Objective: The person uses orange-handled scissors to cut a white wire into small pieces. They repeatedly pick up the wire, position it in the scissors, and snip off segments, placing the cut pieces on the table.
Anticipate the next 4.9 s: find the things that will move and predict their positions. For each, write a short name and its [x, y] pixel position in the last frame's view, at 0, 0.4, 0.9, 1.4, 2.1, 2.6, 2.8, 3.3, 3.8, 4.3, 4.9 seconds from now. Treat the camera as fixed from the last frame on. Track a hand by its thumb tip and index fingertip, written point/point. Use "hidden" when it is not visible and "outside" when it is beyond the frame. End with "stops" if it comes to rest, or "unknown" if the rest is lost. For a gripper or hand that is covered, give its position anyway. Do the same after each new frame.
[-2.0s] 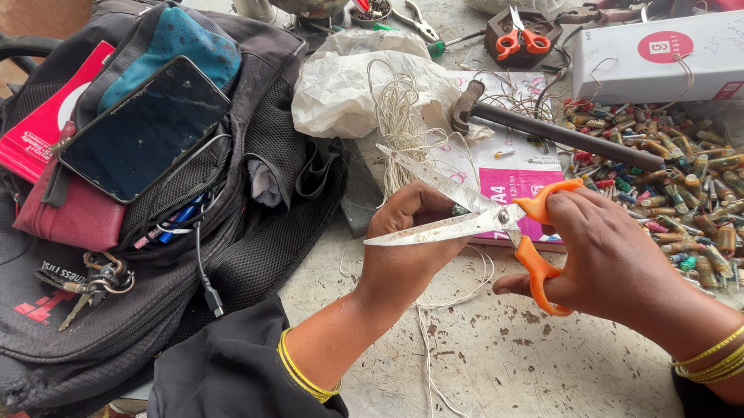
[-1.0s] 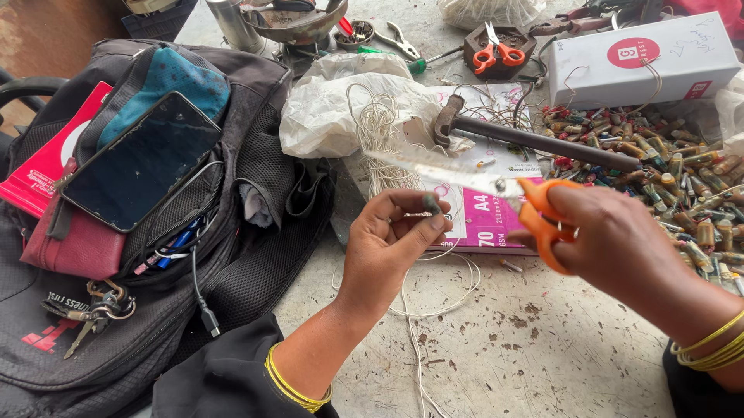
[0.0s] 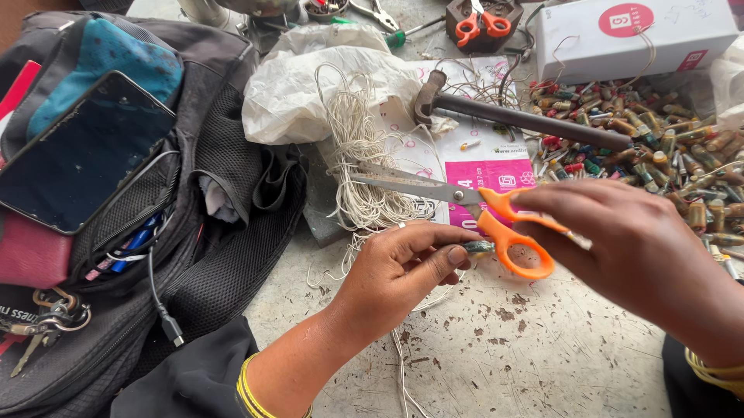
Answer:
large orange-handled scissors: [463, 196] [459, 190] [459, 190] [459, 190] [471, 198] [716, 117] [709, 124] stops
small green cylindrical component: [478, 247] [484, 255] [493, 260] [474, 259] hidden hidden hidden hidden hidden hidden hidden
left hand: [463, 256]/[479, 241] [470, 260]/[483, 250] [476, 273]/[486, 253] [470, 280]/[468, 256] [460, 269]/[463, 241] [436, 255]/[429, 218] [436, 259]/[428, 217] [423, 250]/[431, 223] [426, 252]/[447, 235] [440, 250]/[446, 227] [393, 188]/[321, 147]
right hand: [526, 236]/[521, 201] [509, 277]/[506, 249] [526, 259]/[508, 249] [512, 279]/[498, 252] [505, 260]/[485, 184] [690, 132]/[720, 72] [555, 212]/[537, 170] [502, 266]/[473, 256] [509, 257]/[474, 236] [574, 223]/[566, 222] [509, 294]/[501, 251]

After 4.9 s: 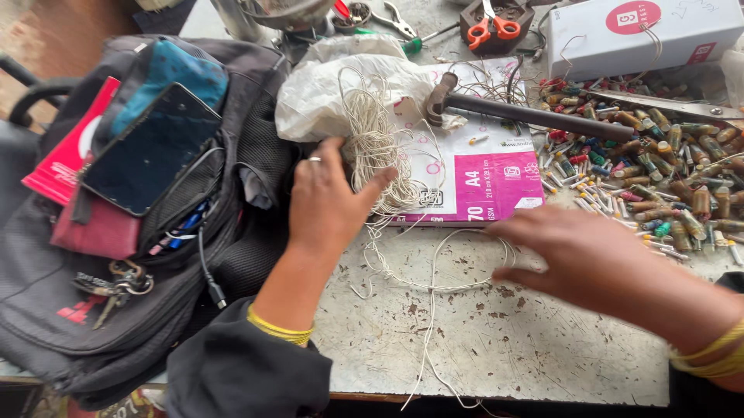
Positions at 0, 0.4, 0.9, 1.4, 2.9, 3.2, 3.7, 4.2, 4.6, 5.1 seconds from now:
large orange-handled scissors: [713, 111] [713, 111] [713, 111] [713, 111] [713, 111] [713, 111] [713, 111] [713, 111] [717, 96] [727, 112]
bundle of white wire: [375, 145] [392, 150] [445, 175] [445, 172] [446, 194] [452, 195] [460, 191] [471, 171] [454, 169] [432, 177]
left hand: [395, 175]/[334, 140] [368, 167]/[368, 142] [444, 213]/[429, 170] [433, 212]/[425, 173] [458, 214]/[464, 200] [458, 211]/[461, 194] [460, 218]/[477, 183] [523, 160]/[531, 141] [525, 156]/[528, 155] [504, 145]/[504, 146]
right hand: [499, 269]/[495, 232] [498, 249]/[495, 239] [475, 245]/[466, 203] [509, 197]/[492, 171] [491, 244]/[465, 220] [492, 234]/[476, 213] [483, 235]/[480, 214] [539, 140]/[548, 132] outside outside

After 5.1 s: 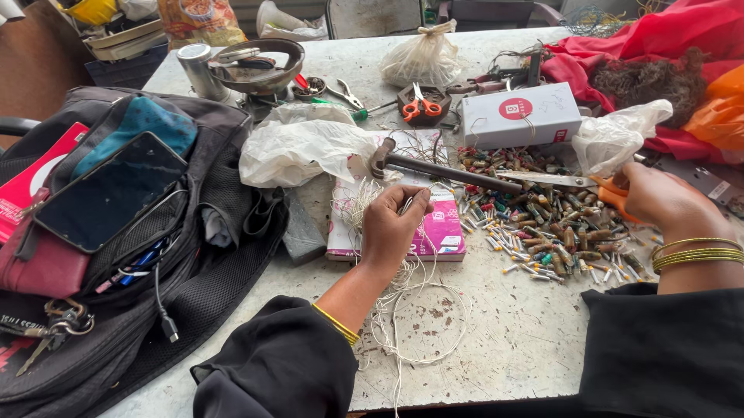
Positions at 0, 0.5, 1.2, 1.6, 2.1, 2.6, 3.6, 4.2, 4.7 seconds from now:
large orange-handled scissors: [584, 182] [599, 168] [441, 195] [438, 190] [437, 191] [431, 191] [579, 154] [562, 176] [562, 176]
bundle of white wire: [372, 215] [354, 215] [346, 215] [354, 212] [356, 213] [355, 215] [377, 233] [421, 214] [426, 202]
left hand: [428, 194]/[429, 195] [401, 180]/[405, 182] [382, 178]/[391, 178] [407, 190]/[414, 190] [409, 192]/[414, 189] [415, 194]/[422, 189] [377, 193]/[331, 192] [406, 222]/[392, 176] [397, 217]/[400, 193]
right hand: [634, 203]/[624, 182] [638, 200]/[641, 181] [447, 255]/[478, 209] [442, 250]/[470, 210] [436, 257]/[468, 209] [429, 258]/[460, 222] [592, 203]/[625, 175] [438, 252]/[430, 211] [469, 211]/[465, 196]

